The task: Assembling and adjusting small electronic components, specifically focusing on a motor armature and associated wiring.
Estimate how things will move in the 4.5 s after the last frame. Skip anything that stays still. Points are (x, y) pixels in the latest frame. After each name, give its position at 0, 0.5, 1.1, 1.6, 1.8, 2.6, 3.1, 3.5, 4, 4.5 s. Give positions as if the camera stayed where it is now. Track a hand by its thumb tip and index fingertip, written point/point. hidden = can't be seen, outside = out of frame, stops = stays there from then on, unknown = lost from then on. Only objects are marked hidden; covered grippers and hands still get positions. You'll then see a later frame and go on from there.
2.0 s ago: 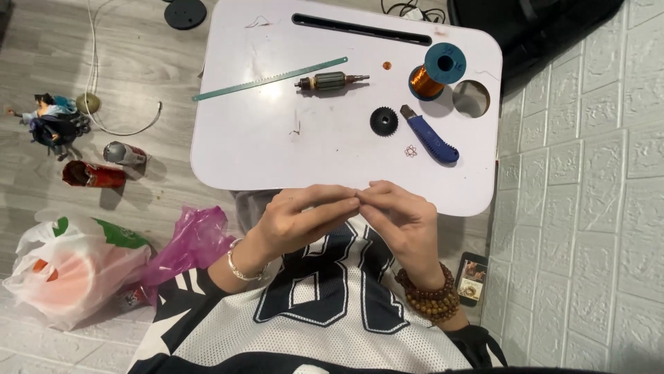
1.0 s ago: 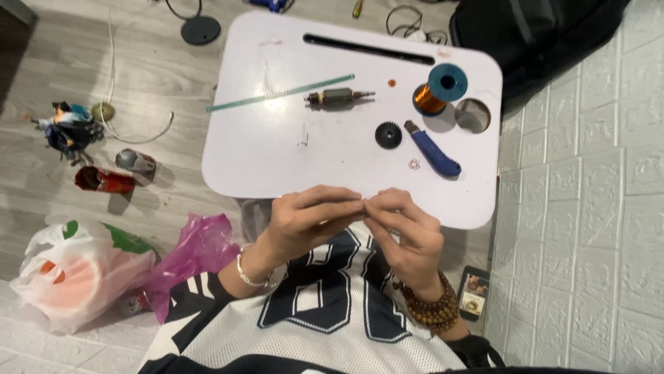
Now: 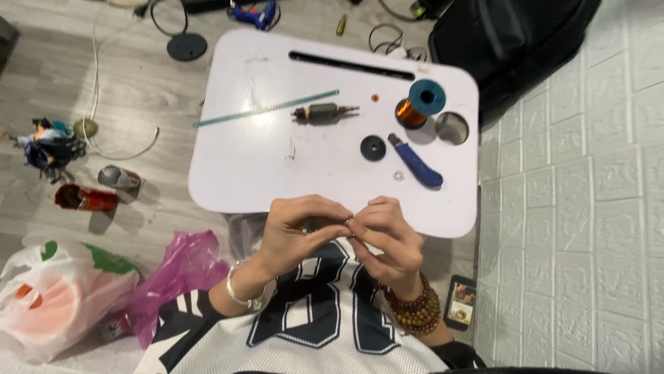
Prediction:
right hand: (346, 228)/(346, 227) (345, 229)/(345, 228) (352, 230)/(354, 231) (362, 228)/(363, 226) (365, 225)/(364, 223) (361, 220)/(361, 212) (359, 222)/(358, 214) (362, 223)/(362, 219) stops

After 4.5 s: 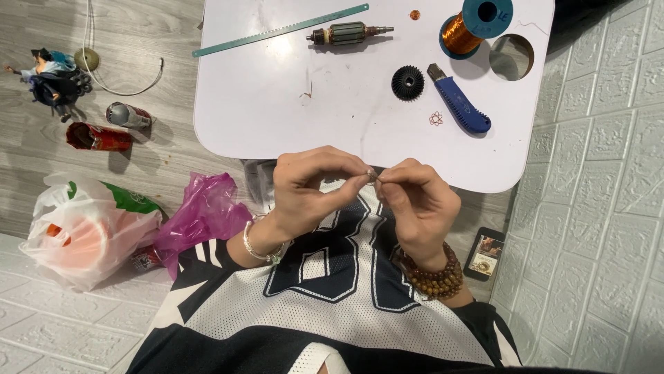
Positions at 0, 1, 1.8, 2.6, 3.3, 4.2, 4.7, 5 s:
small metal rotor with thin copper wire: (373, 175) (375, 179) (374, 184) (381, 185) (369, 178) (368, 167) (373, 159) (375, 158)
left hand: (363, 180)/(365, 172) (365, 183)/(368, 175) (367, 186)/(369, 178) (372, 187)/(372, 176) (365, 182)/(363, 173) (369, 171)/(364, 158) (367, 172)/(371, 151) (366, 168)/(374, 157)
right hand: (385, 177)/(382, 177) (382, 183)/(381, 179) (374, 185)/(382, 182) (370, 188)/(378, 189) (368, 183)/(371, 183) (365, 175)/(370, 167) (377, 172)/(378, 162) (377, 171)/(379, 160)

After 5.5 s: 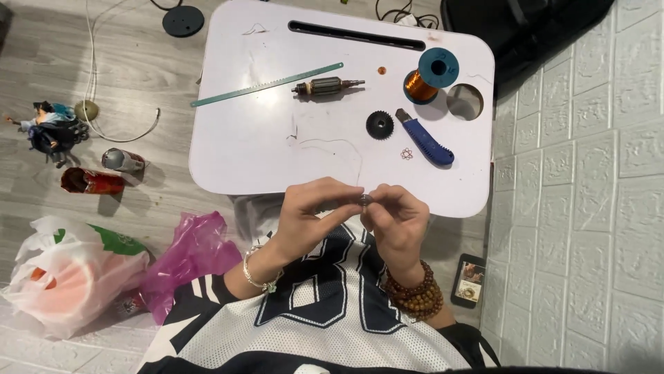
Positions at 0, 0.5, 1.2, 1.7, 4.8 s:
left hand: (361, 209)/(365, 191) (359, 207)/(362, 192) (357, 205)/(360, 194) (357, 208)/(362, 195) (362, 238)/(365, 230)
right hand: (371, 206)/(369, 201) (370, 206)/(366, 200) (366, 209)/(365, 202) (369, 203)/(376, 190) (394, 218)/(389, 202)

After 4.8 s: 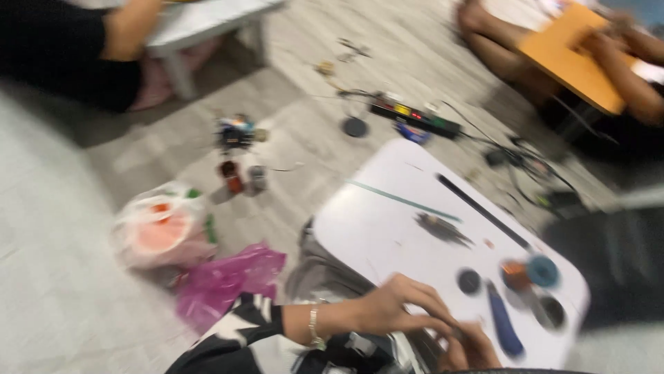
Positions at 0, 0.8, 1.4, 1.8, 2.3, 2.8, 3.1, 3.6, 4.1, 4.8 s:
small metal rotor with thin copper wire: hidden (454, 323) (447, 334) (442, 335) (440, 323) (435, 319) (437, 311) stops
left hand: (442, 333)/(448, 328) (440, 318)/(449, 315) (438, 325)/(447, 324) (427, 325)/(438, 326) (418, 325)/(431, 326) (431, 310)/(437, 310) (432, 310)/(440, 307) (434, 309)/(442, 308) (433, 310)/(440, 305) (434, 309)/(443, 301)
right hand: (451, 346)/(455, 328) (454, 331)/(447, 315) (451, 337)/(438, 324) (447, 339)/(438, 324) (440, 341)/(438, 325) (429, 327)/(435, 314) (431, 317)/(440, 308) (440, 321)/(443, 314) (438, 319)/(444, 314) (438, 316)/(445, 310)

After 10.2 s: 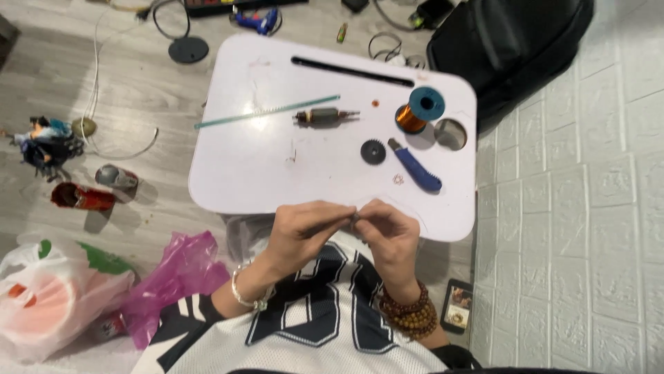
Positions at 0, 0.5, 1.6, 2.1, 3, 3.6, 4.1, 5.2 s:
right hand: (354, 220)/(355, 215) (360, 225)/(359, 219) (355, 220)/(357, 219) (354, 220)/(356, 217) (355, 223)/(360, 223) (354, 223)/(356, 223) (359, 224)/(357, 229) (355, 223)/(359, 229)

